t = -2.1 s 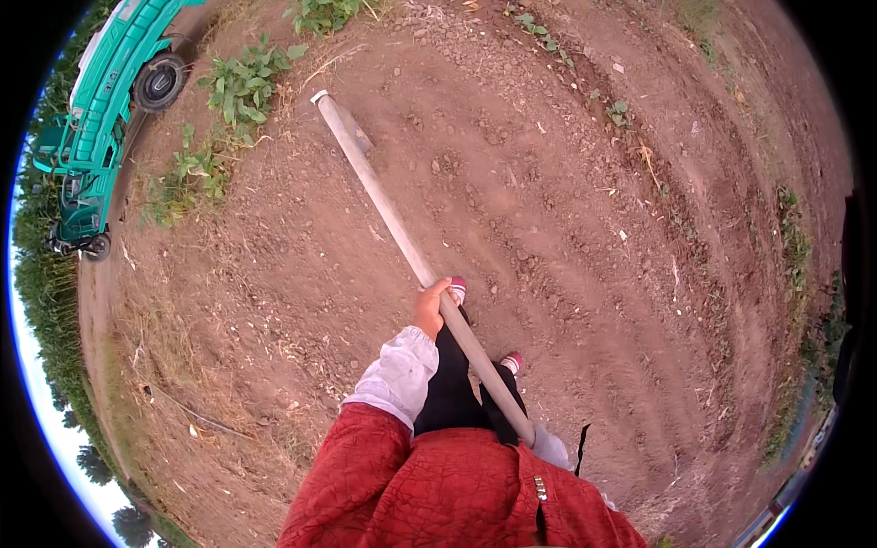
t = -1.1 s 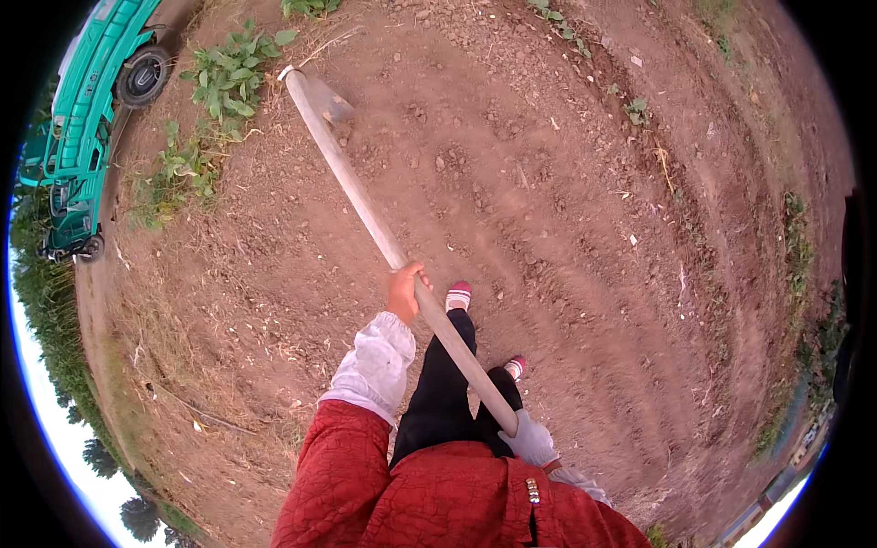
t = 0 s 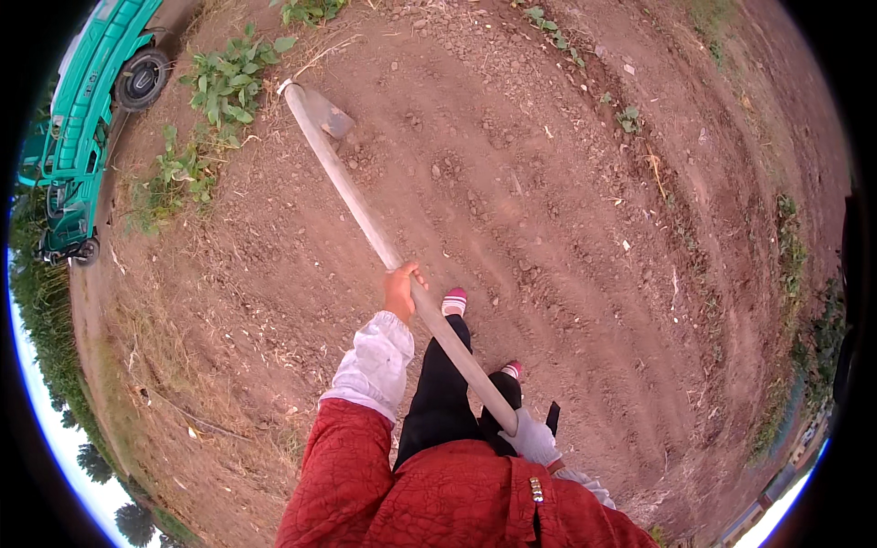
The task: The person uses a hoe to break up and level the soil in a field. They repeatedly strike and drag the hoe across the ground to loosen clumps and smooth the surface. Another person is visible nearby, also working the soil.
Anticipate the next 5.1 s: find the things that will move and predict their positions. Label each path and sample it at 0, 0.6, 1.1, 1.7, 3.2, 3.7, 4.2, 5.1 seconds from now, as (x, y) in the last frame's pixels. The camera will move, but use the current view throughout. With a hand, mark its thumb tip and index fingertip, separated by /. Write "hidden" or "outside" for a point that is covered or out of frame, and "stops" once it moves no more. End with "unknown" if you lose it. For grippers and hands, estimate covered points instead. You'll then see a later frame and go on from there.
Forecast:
long wooden-handled hoe: (382, 247) (372, 237) (381, 264) (414, 315) (375, 266) (431, 296) (376, 263) (461, 314)
left hand: (416, 262)/(414, 266) (405, 249)/(404, 254) (405, 260)/(404, 266) (456, 340)/(453, 345) (414, 280)/(411, 285) (470, 316)/(468, 321) (419, 284)/(416, 288) (487, 363)/(469, 351)
right hand: (503, 432)/(519, 419) (514, 434)/(524, 426) (528, 444)/(537, 434) (537, 477)/(552, 468) (511, 436)/(524, 424) (531, 471)/(547, 461) (513, 435)/(525, 424) (550, 464)/(564, 450)

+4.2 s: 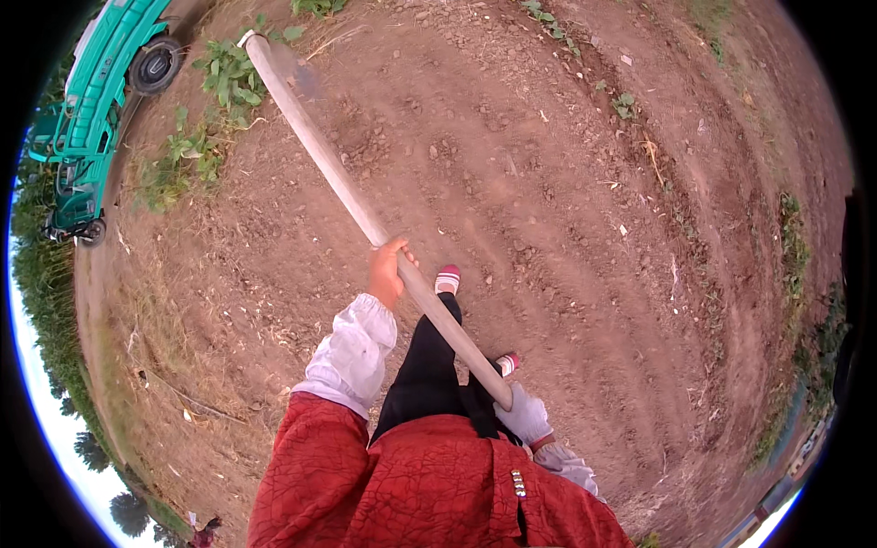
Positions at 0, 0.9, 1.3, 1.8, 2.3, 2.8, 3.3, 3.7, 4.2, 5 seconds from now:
long wooden-handled hoe: (364, 216) (446, 271) (443, 277) (423, 277) (421, 273) (452, 287) (439, 265) (408, 257) (354, 212) (367, 214)
left hand: (405, 238)/(402, 243) (473, 326)/(456, 316) (405, 432)/(398, 427) (424, 466)/(424, 463) (414, 465)/(409, 462) (394, 447)/(386, 441) (425, 312)/(429, 309) (440, 268)/(438, 273) (382, 215)/(378, 220) (396, 224)/(393, 228)
right hand: (498, 406)/(511, 395) (538, 442)/(554, 428) (546, 422)/(558, 412) (509, 397)/(520, 391) (536, 405)/(546, 400) (545, 419)/(557, 407) (549, 436)/(561, 427) (521, 464)/(539, 456) (492, 413)/(507, 405) (501, 421)/(512, 411)

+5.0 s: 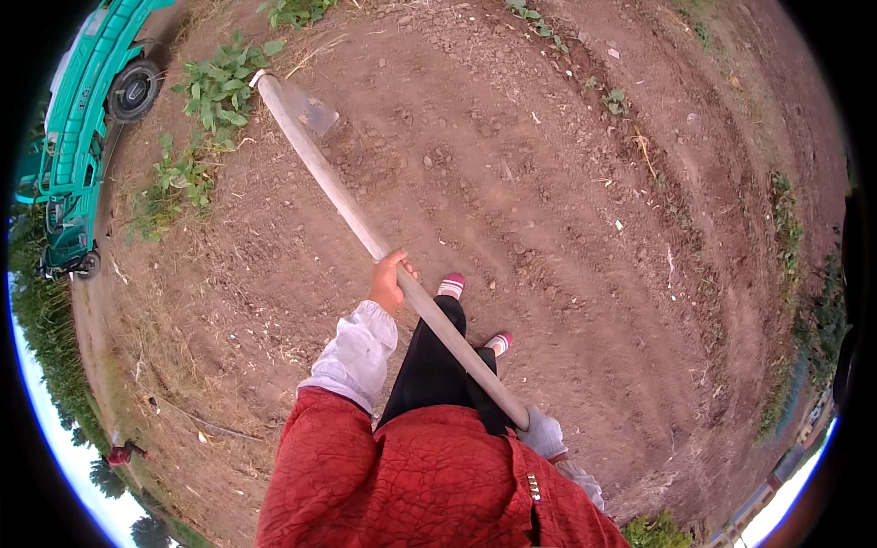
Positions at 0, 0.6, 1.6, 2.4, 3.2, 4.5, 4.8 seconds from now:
long wooden-handled hoe: (375, 244) (386, 254) (416, 269) (408, 268) (395, 276) (491, 368) (460, 359)
left hand: (405, 252)/(402, 256) (410, 263)/(408, 266) (449, 289)/(446, 293) (430, 265)/(429, 269) (419, 277)/(417, 282) (508, 364)/(505, 368) (489, 364)/(484, 367)
right hand: (519, 426)/(528, 415) (509, 437)/(525, 427) (533, 451)/(543, 442) (527, 431)/(535, 423) (531, 437)/(542, 427) (584, 486)/(594, 478) (572, 482)/(581, 473)

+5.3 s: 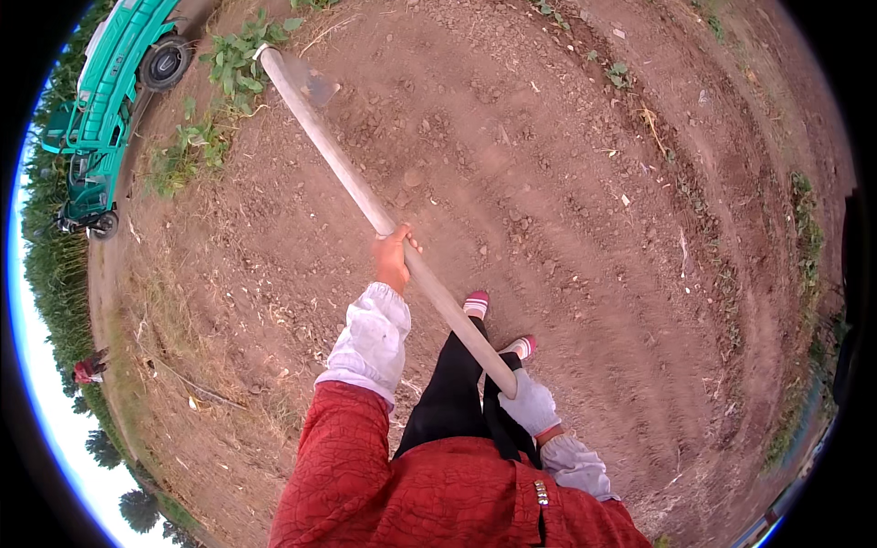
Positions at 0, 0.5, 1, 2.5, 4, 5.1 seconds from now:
long wooden-handled hoe: (380, 219) (407, 255) (383, 223) (447, 286) (420, 277) (486, 359)
left hand: (408, 226)/(404, 229) (442, 279)/(438, 281) (414, 235)/(411, 239) (482, 308)/(480, 313) (445, 281)/(443, 285) (516, 377)/(512, 379)
right hand: (507, 396)/(518, 385) (514, 443)/(527, 432) (506, 396)/(519, 387) (535, 466)/(545, 456) (524, 443)/(540, 430) (571, 503)/(582, 497)

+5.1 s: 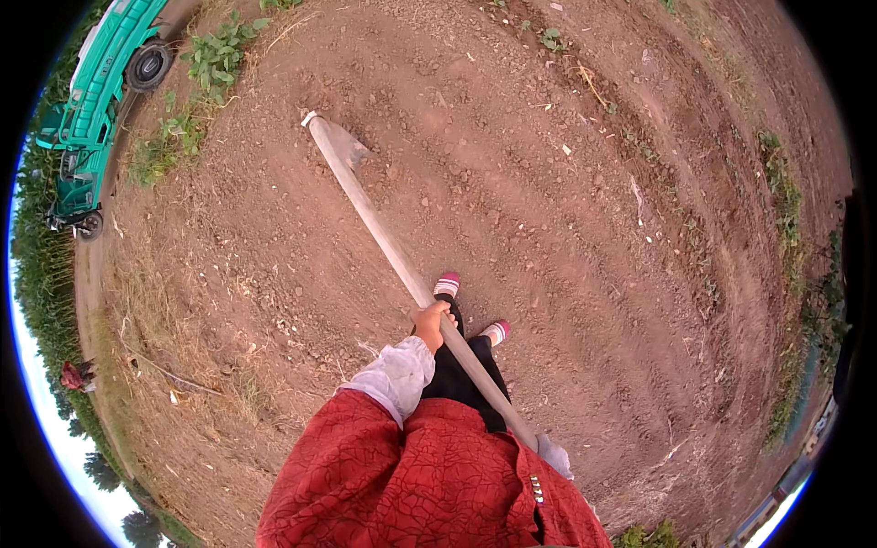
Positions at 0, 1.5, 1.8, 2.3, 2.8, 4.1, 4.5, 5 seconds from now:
long wooden-handled hoe: (411, 278) (347, 209) (349, 195) (369, 227) (368, 221) (425, 304) (373, 225) (419, 275)
left hand: (447, 303)/(444, 305) (376, 219)/(374, 223) (372, 200)/(370, 203) (399, 241)/(396, 244) (386, 222)/(385, 225) (460, 319)/(457, 322) (397, 226)/(394, 232) (449, 290)/(446, 294)
right hand: (524, 452)/(539, 446) (478, 380)/(492, 370) (461, 356)/(475, 347) (487, 406)/(500, 397) (480, 386)/(493, 377) (547, 453)/(557, 444) (507, 377)/(518, 366) (534, 430)/(547, 418)

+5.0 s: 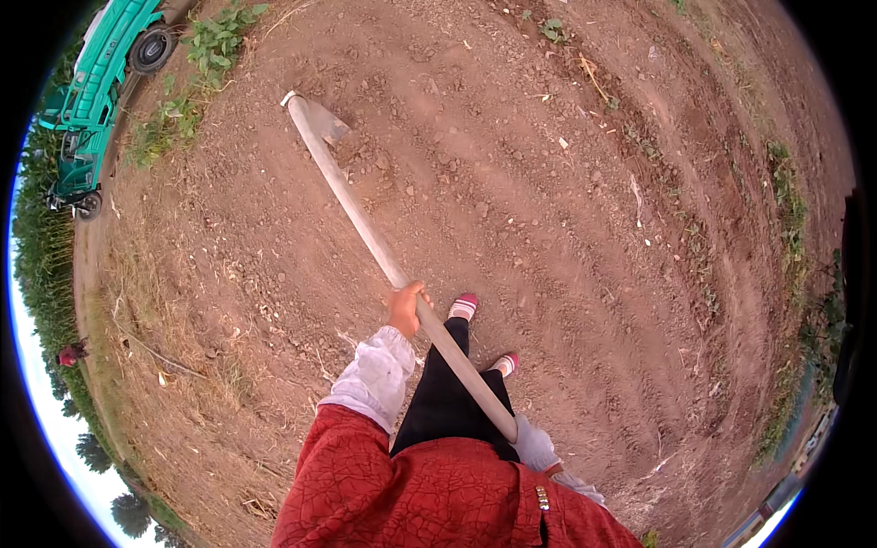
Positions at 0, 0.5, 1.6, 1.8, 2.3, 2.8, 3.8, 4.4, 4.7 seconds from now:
long wooden-handled hoe: (389, 264) (363, 243) (463, 377) (460, 369) (404, 314) (426, 314) (463, 375) (499, 399) (486, 384)
left hand: (422, 282)/(419, 286) (388, 243)/(387, 249) (503, 392)/(500, 394) (503, 393)/(499, 395) (445, 328)/(442, 331) (454, 327)/(451, 329) (479, 361)/(477, 364) (529, 409)/(527, 412) (523, 401)/(521, 402)
right hand: (504, 440)/(520, 428) (486, 405)/(498, 396) (566, 499)/(580, 489) (565, 498)/(578, 488) (534, 451)/(544, 440) (525, 464)/(539, 452) (555, 479)/(567, 469) (582, 501)/(593, 491) (582, 492)/(590, 482)

